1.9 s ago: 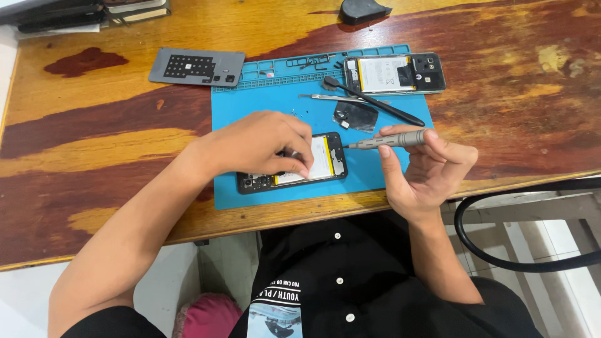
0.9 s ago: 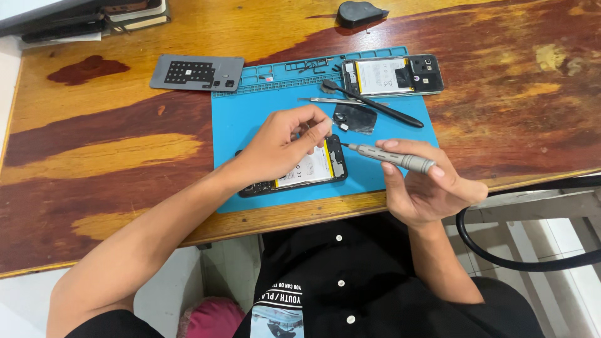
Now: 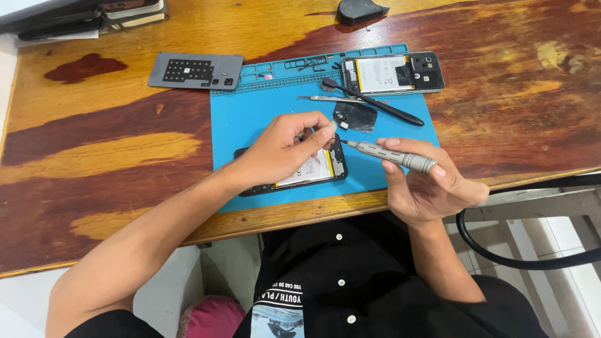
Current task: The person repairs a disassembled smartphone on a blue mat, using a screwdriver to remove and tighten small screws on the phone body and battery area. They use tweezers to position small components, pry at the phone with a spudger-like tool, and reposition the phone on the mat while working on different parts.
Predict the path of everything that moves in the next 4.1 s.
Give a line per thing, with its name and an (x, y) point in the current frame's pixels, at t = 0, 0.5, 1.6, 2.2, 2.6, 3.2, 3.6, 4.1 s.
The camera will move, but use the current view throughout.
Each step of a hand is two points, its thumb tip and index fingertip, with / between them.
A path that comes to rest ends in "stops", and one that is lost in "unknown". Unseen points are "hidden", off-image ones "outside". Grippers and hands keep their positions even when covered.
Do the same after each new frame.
gray precision screwdriver: (389, 155) (386, 151) (387, 153) (391, 152) (390, 153) (388, 151) (386, 150) (378, 147)
right hand: (385, 157)/(438, 165) (382, 155)/(431, 160) (383, 155)/(432, 159) (385, 155)/(438, 159) (383, 155)/(436, 160) (383, 154)/(437, 156) (381, 156)/(434, 151) (372, 154)/(413, 145)

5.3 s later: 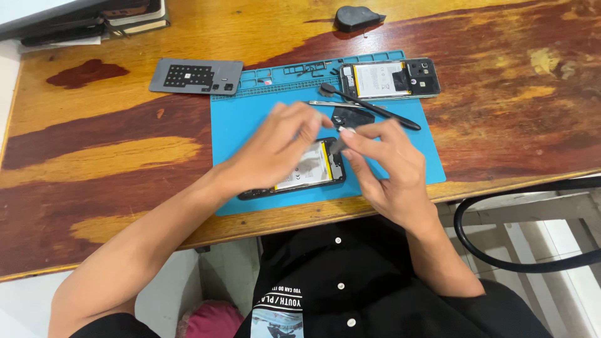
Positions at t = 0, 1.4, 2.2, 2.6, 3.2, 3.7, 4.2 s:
gray precision screwdriver: (340, 144) (334, 142) (339, 141) (331, 146) (338, 148) (369, 144) (366, 143)
left hand: (319, 123)/(324, 129) (303, 118)/(296, 113) (312, 119)/(305, 118) (312, 114)/(304, 123) (315, 116)/(308, 130) (311, 115)/(310, 134) (315, 120)/(311, 136)
right hand: (345, 152)/(347, 132) (328, 151)/(338, 125) (330, 150)/(344, 128) (331, 155)/(336, 134) (333, 158)/(353, 137) (370, 148)/(414, 149) (367, 148)/(411, 148)

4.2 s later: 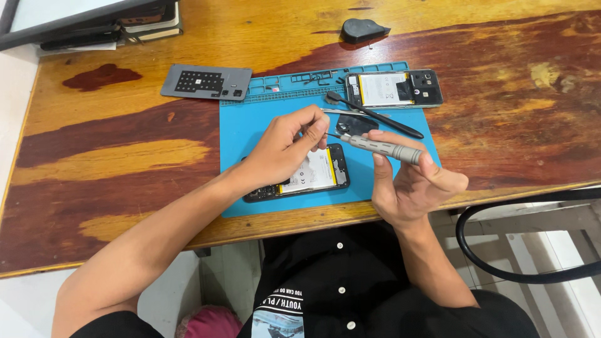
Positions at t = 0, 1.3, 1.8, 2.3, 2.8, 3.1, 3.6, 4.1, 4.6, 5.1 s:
gray precision screwdriver: (377, 146) (379, 147) (368, 150) (285, 172) (271, 184) (265, 188) (271, 182) (266, 186) stops
left hand: (326, 123)/(322, 139) (329, 128)/(322, 144) (317, 140)/(308, 160) (278, 134)/(264, 176) (256, 147)/(238, 130) stops
right hand: (376, 152)/(421, 152) (378, 153)/(422, 152) (366, 157)/(410, 144) (286, 182)/(297, 154) (279, 190)/(285, 171) (274, 193)/(275, 174) (278, 189)/(286, 168) (275, 192)/(276, 173) stops

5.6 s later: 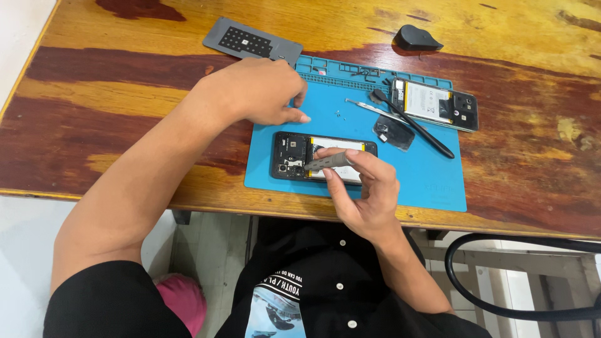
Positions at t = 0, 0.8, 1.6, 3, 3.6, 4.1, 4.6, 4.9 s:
gray precision screwdriver: (328, 161) (329, 164) (329, 165) (329, 166) (348, 145) (294, 91) (279, 89) (281, 88)
thin silver metal spudger: (381, 112) (381, 112) (381, 112) (381, 112) (381, 112) (381, 112) (383, 109) (402, 93)
left hand: (303, 123)/(290, 104) (304, 126)/(292, 107) (305, 127)/(293, 108) (305, 128)/(292, 107) (329, 147)/(331, 146) (284, 87)/(268, 96) (270, 83)/(255, 91) (269, 91)/(257, 92)
right hand: (326, 170)/(350, 150) (327, 172)/(352, 151) (329, 173)/(352, 154) (328, 174)/(352, 154) (347, 160)/(390, 143) (379, 122)/(376, 102) (365, 109)/(369, 108) (400, 94)/(416, 87)

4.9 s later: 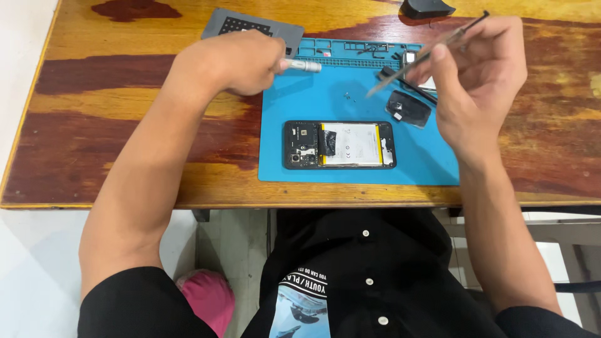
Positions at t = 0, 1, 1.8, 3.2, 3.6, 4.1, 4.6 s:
gray precision screwdriver: (293, 64) (298, 89) (300, 92) stops
thin silver metal spudger: (427, 54) (353, 119) (357, 122) (371, 122) (374, 127) (375, 126) (380, 124)
left hand: (281, 68)/(269, 72) (287, 161)/(269, 67) (290, 165)/(270, 75) (294, 157)/(274, 62) stops
right hand: (431, 52)/(450, 40) (367, 107)/(389, 86) (374, 114)/(399, 98) (386, 117)/(405, 102) (385, 123)/(408, 109) (387, 123)/(409, 109) (394, 119)/(417, 106)

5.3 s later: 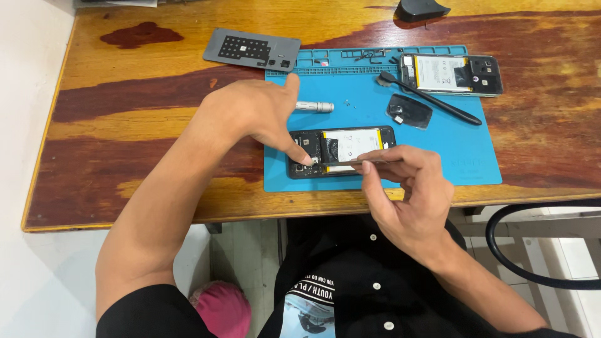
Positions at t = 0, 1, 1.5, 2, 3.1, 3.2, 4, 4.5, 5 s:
thin silver metal spudger: (366, 162) (364, 135) (365, 132) (367, 133) (367, 140) (366, 138) (365, 136) (367, 139) (371, 142)
right hand: (366, 164)/(389, 151) (380, 126)/(394, 110) (377, 122)/(391, 102) (378, 123)/(393, 104) (381, 133)/(401, 115) (380, 128)/(397, 109) (379, 123)/(394, 103) (383, 128)/(400, 110) (384, 135)/(403, 121)

